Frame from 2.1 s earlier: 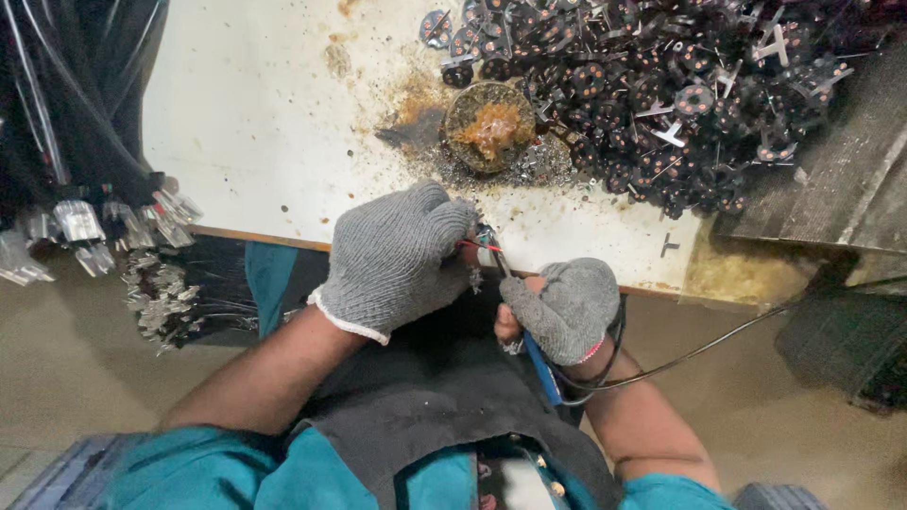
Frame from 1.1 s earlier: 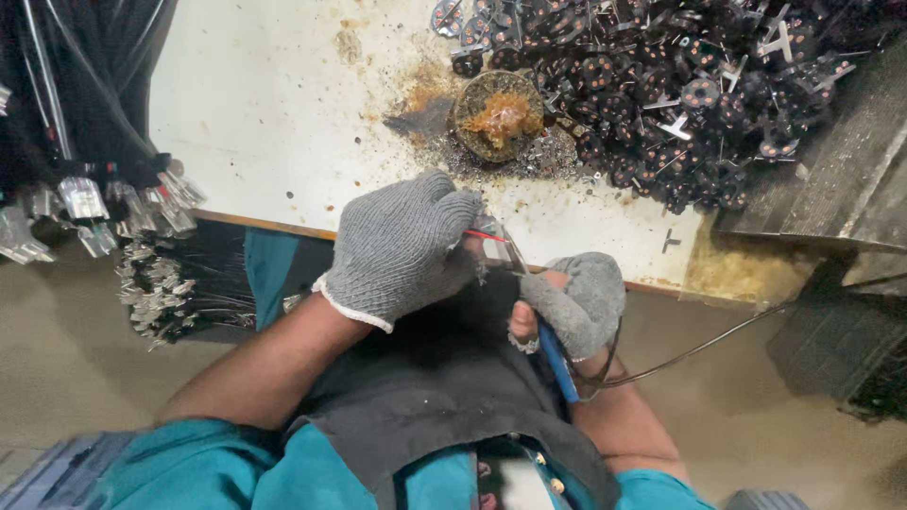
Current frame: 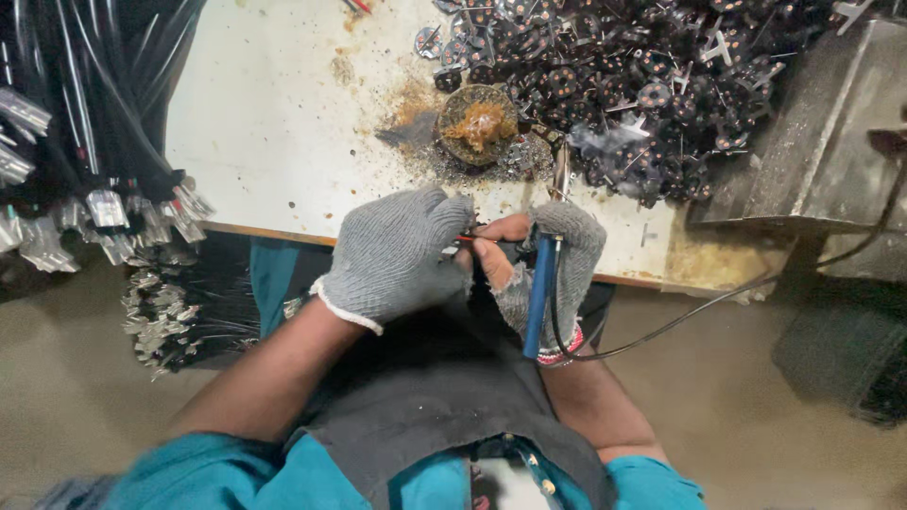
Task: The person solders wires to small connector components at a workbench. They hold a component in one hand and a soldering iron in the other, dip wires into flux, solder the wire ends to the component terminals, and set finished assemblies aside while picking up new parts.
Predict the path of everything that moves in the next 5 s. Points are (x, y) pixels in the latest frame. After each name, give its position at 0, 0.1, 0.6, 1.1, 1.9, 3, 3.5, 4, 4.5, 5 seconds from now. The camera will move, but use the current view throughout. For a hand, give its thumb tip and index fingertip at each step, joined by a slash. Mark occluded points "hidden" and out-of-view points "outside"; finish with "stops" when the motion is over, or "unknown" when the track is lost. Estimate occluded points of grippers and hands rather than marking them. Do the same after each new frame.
blue-handled soldering iron: (547, 248) (551, 251) (557, 261) (559, 266) (558, 296) (560, 262) (568, 273) (508, 263) (516, 267) (532, 297)
black cable with red and green wires: (461, 239) (455, 244) (467, 251) (452, 259) (448, 270) (421, 152) (422, 275) (451, 252) (451, 242) (458, 235)
small round black connector disc: (478, 228) (478, 230) (482, 238) (476, 246) (460, 213) (442, 91) (469, 238) stops
left hand: (465, 255)/(462, 224) (465, 261)/(458, 238) (461, 258)/(453, 257) (456, 270)/(449, 259) (460, 286)/(449, 276) (447, 160)/(433, 155) (444, 298)/(432, 289) (449, 279)/(437, 269) (454, 249)/(441, 240) (455, 242)/(445, 236)
right hand: (481, 239)/(542, 217) (483, 244)/(545, 223) (482, 260)/(528, 243) (486, 263)/(556, 245) (483, 277)/(493, 273) (506, 226)/(512, 222) (475, 274)/(501, 228) (470, 248)/(469, 228) (474, 240)/(484, 224) (476, 310)/(503, 252)

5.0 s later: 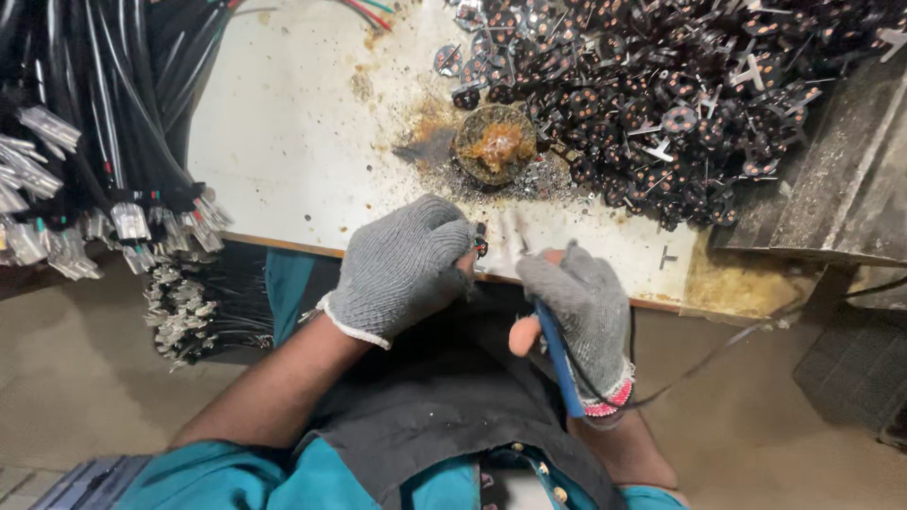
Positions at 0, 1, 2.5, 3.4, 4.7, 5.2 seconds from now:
blue-handled soldering iron: (544, 315) (522, 333) (556, 322) (672, 284) (578, 279) (581, 288)
black cable with red and green wires: (472, 246) (474, 252) (477, 251) hidden (477, 244) (433, 275)
small round black connector disc: (480, 246) (482, 247) (486, 249) (488, 242) (489, 242) (516, 262)
small round black connector disc: hidden hidden hidden (597, 234) (514, 238) (511, 239)
left hand: (469, 254)/(459, 248) (468, 282)/(466, 255) (475, 258)/(477, 240) (476, 250)/(476, 236) (478, 252)/(466, 242) (436, 289)/(444, 243)
right hand: (487, 326)/(516, 268) (501, 314)/(496, 299) (522, 309)/(541, 291) (602, 234)/(653, 235) (500, 252)/(521, 235) (496, 264)/(517, 232)

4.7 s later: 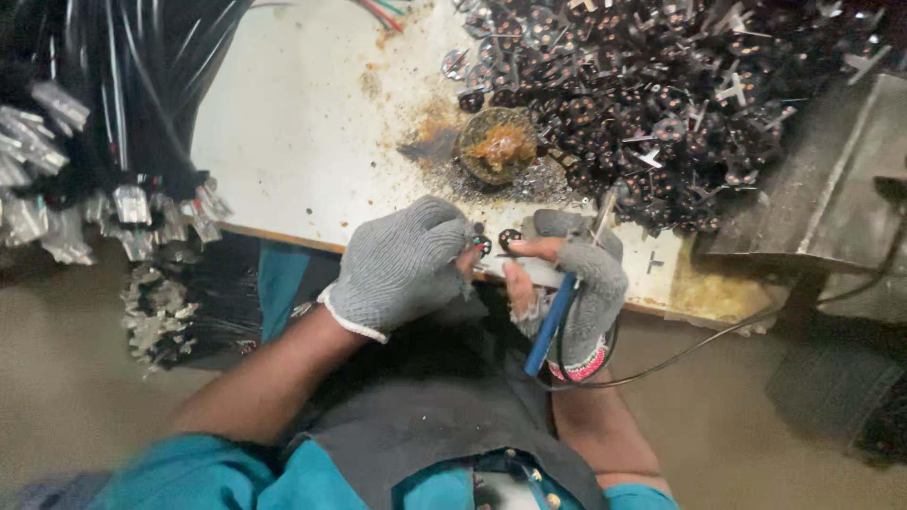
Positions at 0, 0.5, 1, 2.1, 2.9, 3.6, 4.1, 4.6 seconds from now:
blue-handled soldering iron: (571, 282) (575, 289) (537, 269) (586, 300) (582, 325) (593, 321) (577, 309) (584, 302)
black cable with red and green wires: (472, 246) (429, 275) hidden hidden hidden hidden hidden hidden
small round black connector disc: (483, 245) (510, 264) hidden hidden hidden hidden hidden hidden
small round black connector disc: (510, 239) (509, 239) (505, 239) (484, 247) stops
black cable with red and green wires: hidden hidden hidden (424, 291) (476, 317) (457, 290) (452, 291) (431, 284)
left hand: (473, 255)/(461, 244) (431, 289)/(440, 243) (625, 116)/(671, 87) (363, 320)/(378, 277) (468, 320)/(447, 314) (480, 308)/(474, 296) (482, 307)/(478, 291) (467, 274)/(453, 266)
right hand: (496, 254)/(516, 237) (493, 265)/(514, 234) (522, 217)/(518, 230) (514, 290)/(526, 267) (497, 314)/(499, 304) (500, 307)/(516, 290) (501, 296)/(502, 284) (513, 271)/(521, 269)

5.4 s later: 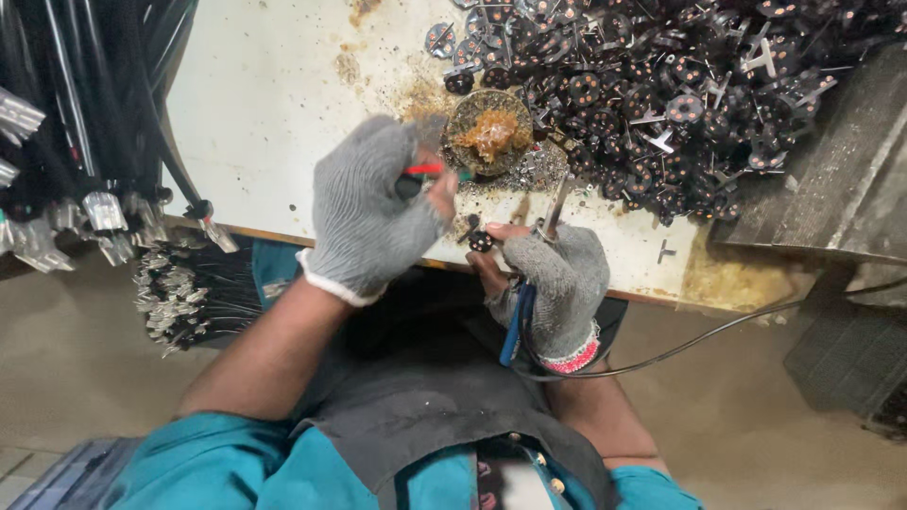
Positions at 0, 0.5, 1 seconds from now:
blue-handled soldering iron: (531, 276) (566, 300) (552, 328)
black cable with red and green wires: (411, 176) (441, 250) (450, 253)
left hand: (450, 185)/(428, 179) (460, 261)/(459, 236) (462, 263)/(466, 231)
right hand: (474, 254)/(495, 239) (526, 324)/(551, 260) (515, 309)/(525, 289)

